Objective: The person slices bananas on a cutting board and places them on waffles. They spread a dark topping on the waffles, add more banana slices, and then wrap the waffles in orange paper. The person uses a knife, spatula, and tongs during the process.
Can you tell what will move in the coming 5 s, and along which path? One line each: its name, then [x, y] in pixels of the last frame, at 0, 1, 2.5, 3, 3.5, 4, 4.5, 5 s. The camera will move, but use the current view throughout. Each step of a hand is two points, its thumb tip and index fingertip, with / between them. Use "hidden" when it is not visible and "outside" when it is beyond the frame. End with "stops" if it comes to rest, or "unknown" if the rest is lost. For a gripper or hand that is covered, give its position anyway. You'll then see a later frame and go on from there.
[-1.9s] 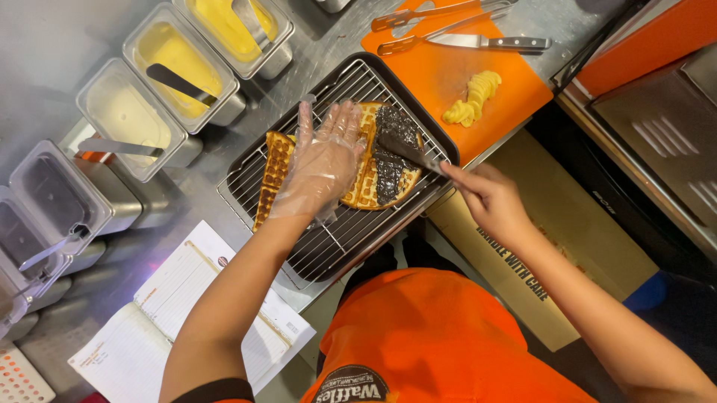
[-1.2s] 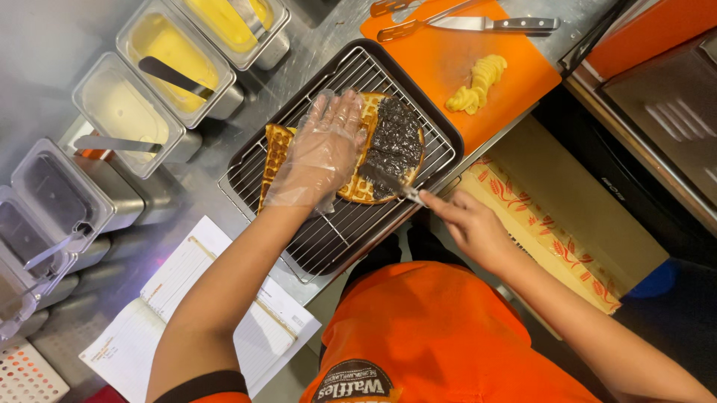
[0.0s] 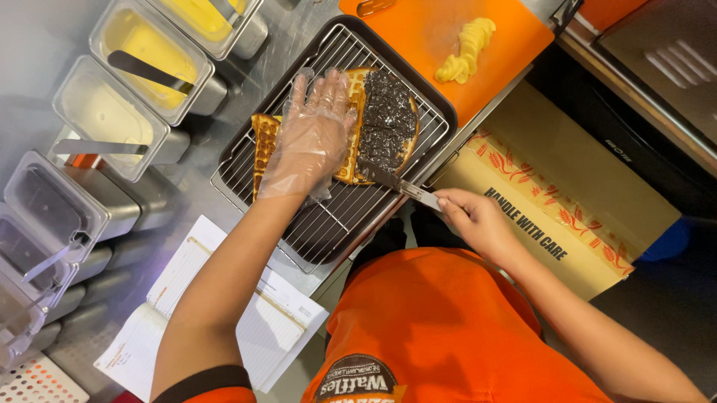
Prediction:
metal spreading spatula: [406, 187] [424, 173] [445, 154] [428, 40] outside outside outside [426, 96]
right hand: [440, 202]/[432, 200] [457, 184]/[453, 181] [502, 193]/[478, 170] [485, 65]/[470, 77] outside outside outside [478, 125]/[463, 104]

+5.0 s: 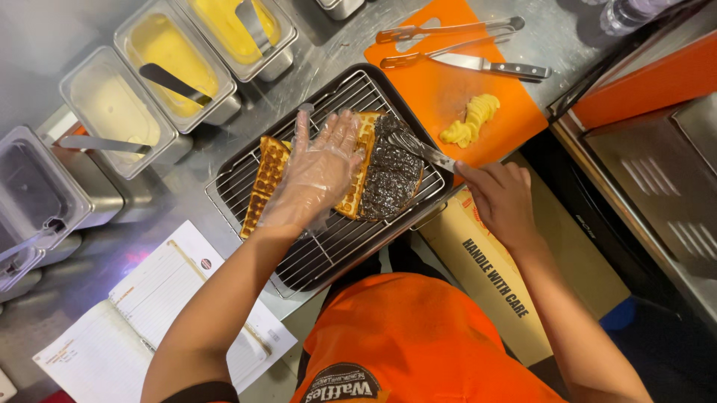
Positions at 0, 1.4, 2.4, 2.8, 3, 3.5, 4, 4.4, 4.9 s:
metal spreading spatula: [427, 152] [436, 197] [402, 206] [436, 204] [442, 197] [438, 35] outside outside outside
black-handled knife: [490, 67] [490, 67] [490, 67] [490, 67] [490, 67] [490, 67] [490, 67] [490, 67] [507, 64]
left hand: [359, 154]/[356, 117] [362, 152]/[358, 115] [361, 154]/[358, 115] [358, 154]/[355, 116] [356, 154]/[355, 116] [364, 154]/[361, 116] [360, 151]/[356, 117] [353, 153]/[352, 117] [402, 120]/[391, 128]
right hand: [469, 188]/[459, 167] [491, 227]/[470, 207] [445, 240]/[429, 218] [483, 245]/[468, 225] [488, 245]/[474, 222] [485, 88]/[483, 68] outside outside [509, 81]/[514, 69]

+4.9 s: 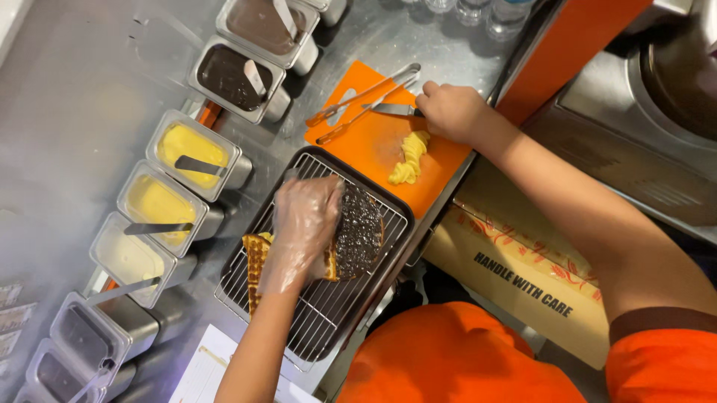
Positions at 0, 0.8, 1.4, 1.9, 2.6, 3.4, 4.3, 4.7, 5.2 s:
black-handled knife: [410, 111] [472, 209] [469, 206] [468, 202] [463, 200] [469, 200] [465, 200] [457, 192] [470, 190]
bunch of banana slices: hidden hidden hidden hidden hidden [404, 148] [404, 148] [407, 148] [401, 127]
left hand: [339, 190]/[337, 196] [406, 163]/[408, 161] [419, 155]/[423, 154] [424, 155]/[434, 145] [426, 156]/[438, 144] [341, 182]/[335, 182] [344, 177]/[332, 180] [409, 148]/[406, 144] [417, 129]/[415, 123]
right hand: [428, 117]/[427, 106] [486, 220]/[475, 223] [481, 218]/[475, 211] [479, 213]/[470, 207] [476, 210]/[467, 206] [489, 216]/[478, 212] [484, 213]/[473, 210] [474, 203]/[463, 199] [486, 203]/[475, 200]

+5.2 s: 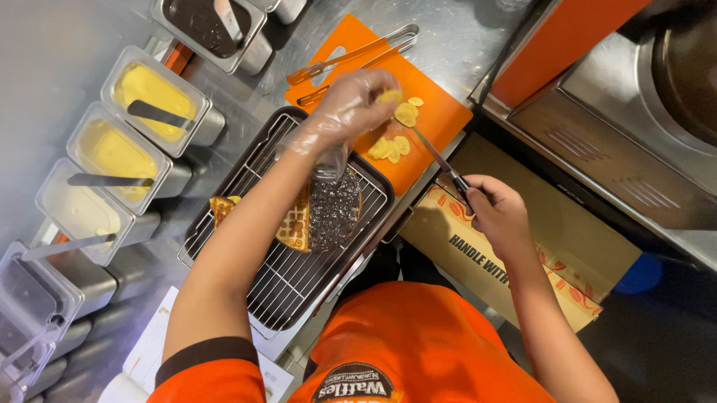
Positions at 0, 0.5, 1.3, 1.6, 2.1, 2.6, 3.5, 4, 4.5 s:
black-handled knife: [454, 175] [418, 190] [393, 190] [389, 186] [386, 189] [371, 192] [374, 206] [410, 204] [400, 199]
bunch of banana slices: [389, 98] [325, 162] [331, 163] [330, 163] [319, 167] [319, 172] [323, 171] [339, 170] [338, 165]
left hand: [405, 103]/[404, 95] [328, 156]/[327, 165] [339, 150]/[329, 156] [329, 154]/[320, 160] [310, 170]/[314, 176] [309, 174]/[302, 177] [310, 178]/[296, 180] [333, 169]/[337, 168] [331, 166]/[323, 168]
right hand: [468, 189]/[458, 185] [443, 204]/[431, 195] [411, 199]/[403, 188] [405, 197]/[399, 185] [403, 201]/[398, 187] [387, 202]/[383, 190] [393, 218]/[388, 206] [429, 218]/[424, 204] [416, 213]/[414, 198]

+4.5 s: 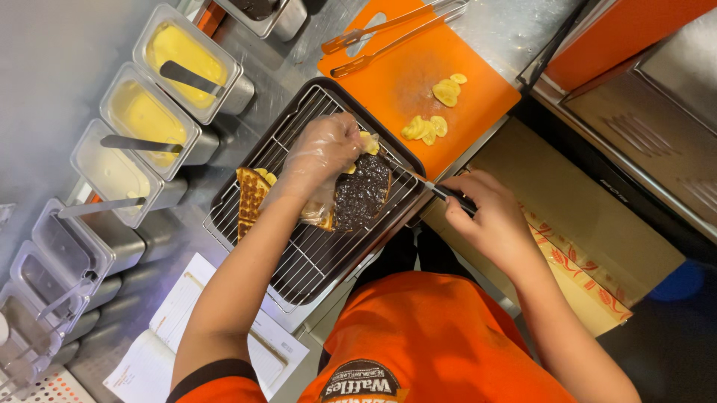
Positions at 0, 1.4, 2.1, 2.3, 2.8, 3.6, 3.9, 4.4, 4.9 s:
black-handled knife: [431, 186] [429, 195] [439, 196] [449, 199] [430, 203] [455, 181] [465, 175] [463, 184] [420, 218]
bunch of banana slices: [367, 144] [366, 158] [363, 161] [376, 169] [376, 168] hidden hidden [364, 159] [364, 159]
bunch of banana slices: [414, 129] [414, 129] [414, 129] [414, 129] [414, 129] [415, 128] [416, 127] [370, 127] [346, 191]
left hand: [360, 145]/[352, 147] [357, 162]/[354, 166] [354, 160]/[369, 149] [375, 159]/[381, 152] [372, 159]/[369, 158] [427, 149]/[423, 120] [419, 117]/[421, 111] [381, 118]/[377, 127] [349, 189]/[341, 190]
right hand: [448, 202]/[447, 185] [451, 214]/[448, 196] [455, 214]/[452, 197] [472, 221]/[470, 202] [445, 223]/[442, 203] [471, 196]/[461, 189] [481, 189]/[469, 178] [487, 204]/[473, 195] [444, 233]/[433, 220]

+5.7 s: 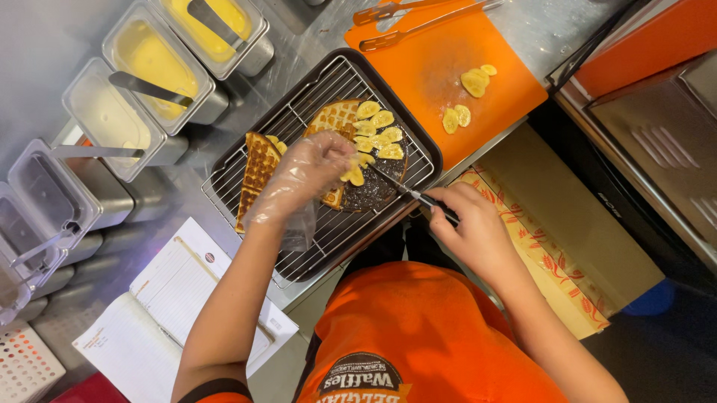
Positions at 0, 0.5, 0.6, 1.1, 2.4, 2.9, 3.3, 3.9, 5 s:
black-handled knife: [416, 195] [409, 200] [409, 200] [406, 211] [436, 212] [491, 197] [481, 173] [503, 185] [506, 183]
bunch of banana slices: [355, 169] [351, 162] [350, 164] [352, 178] [355, 184] stops
banana slice: [462, 115] [462, 115] [462, 115] [462, 115] [462, 115] [462, 115] [463, 116] [396, 157] [377, 166]
left hand: [351, 165]/[351, 159] [342, 155]/[338, 142] [335, 158]/[334, 146] [334, 179]/[333, 169] [350, 145]/[349, 134] [373, 132]/[373, 120] [452, 132]/[457, 111] [395, 158]/[387, 155] [460, 111]/[459, 108]
right hand: [435, 211]/[430, 194] [428, 218]/[422, 199] [426, 219]/[420, 199] [428, 231]/[420, 208] [455, 230]/[449, 210] [500, 211]/[494, 199] [495, 186]/[483, 174] [520, 203]/[507, 194] [522, 195]/[507, 185]

